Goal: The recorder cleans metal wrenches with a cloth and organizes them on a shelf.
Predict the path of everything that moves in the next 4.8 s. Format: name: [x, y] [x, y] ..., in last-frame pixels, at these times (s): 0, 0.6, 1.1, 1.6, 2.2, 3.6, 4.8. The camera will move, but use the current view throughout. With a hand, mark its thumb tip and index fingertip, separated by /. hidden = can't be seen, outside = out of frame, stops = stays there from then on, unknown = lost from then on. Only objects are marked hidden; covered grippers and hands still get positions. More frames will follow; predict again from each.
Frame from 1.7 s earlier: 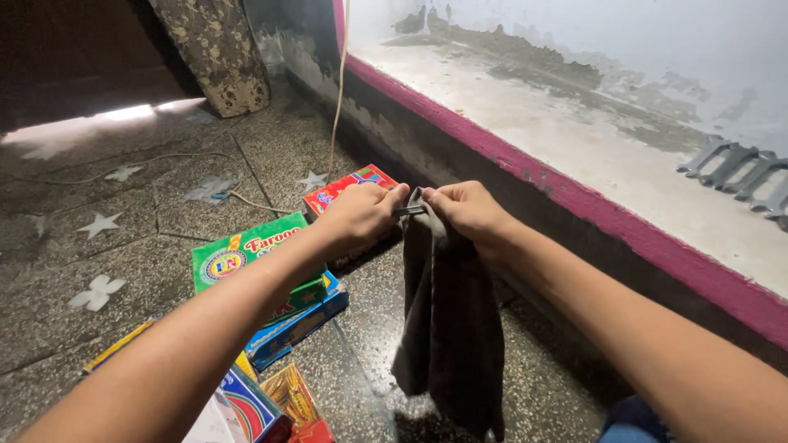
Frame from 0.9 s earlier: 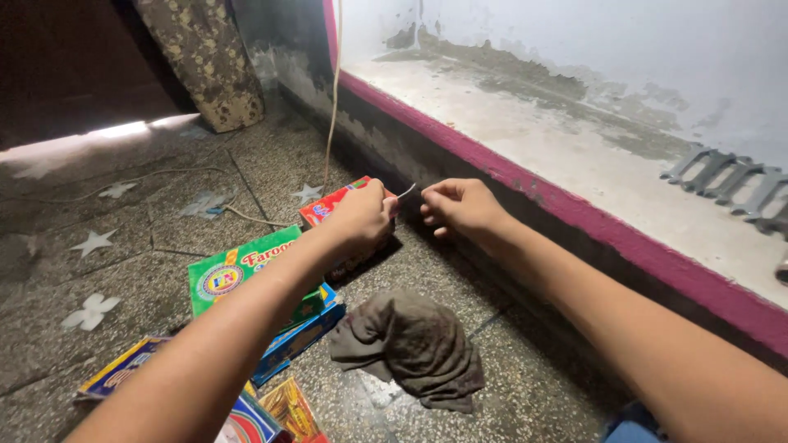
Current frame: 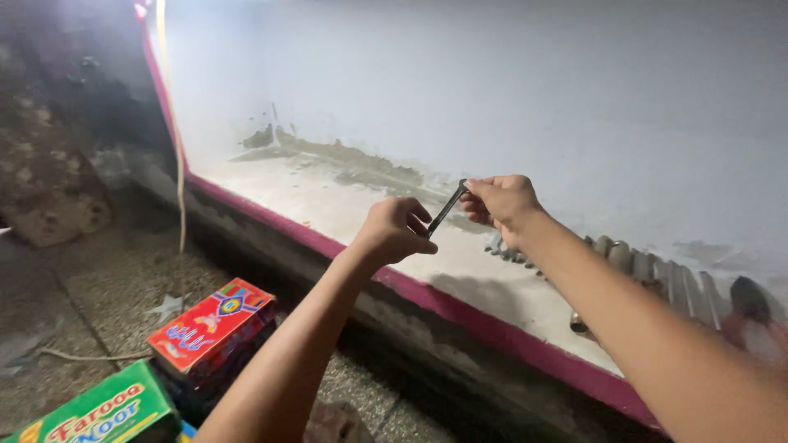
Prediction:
small metal wrench: [446, 209] [485, 214] [493, 221] stops
left hand: [432, 250]/[426, 223] [484, 228]/[473, 223] [489, 226]/[482, 225] [488, 225]/[484, 223] [488, 228]/[483, 224] [484, 197]/[473, 203] [276, 235]/[252, 248]
right hand: [470, 181]/[467, 192] [517, 192]/[516, 199] [521, 224]/[524, 219] [524, 223]/[522, 225] [513, 224]/[521, 228] [499, 229]/[523, 218] [301, 236]/[310, 217]

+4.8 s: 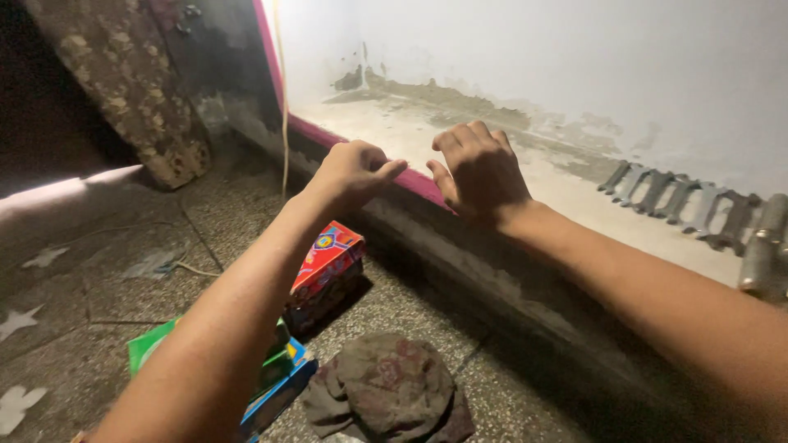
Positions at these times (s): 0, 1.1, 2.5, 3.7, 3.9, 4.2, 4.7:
green Farooq Noor box: [158, 345] [158, 345] [158, 345] [203, 332] [207, 334] [217, 322] [215, 298]
left hand: [404, 166]/[378, 178] [112, 335]/[117, 328] [124, 389]/[98, 385] [183, 344]/[164, 363] [190, 338]/[168, 364] [192, 319]/[152, 357] [180, 289]/[204, 300]
right hand: [431, 167]/[441, 148] [117, 347]/[120, 324] [263, 316]/[258, 306] [259, 313]/[280, 319] [252, 319]/[277, 320] [259, 303]/[281, 319] [272, 287]/[284, 297]

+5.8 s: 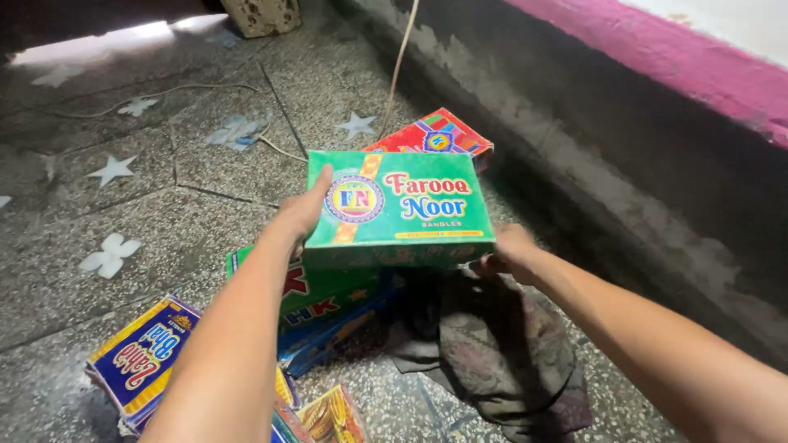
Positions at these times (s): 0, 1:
left hand: [329, 169]/[324, 205] [327, 171]/[346, 200]
right hand: [484, 223]/[476, 241] [480, 300]/[488, 287]

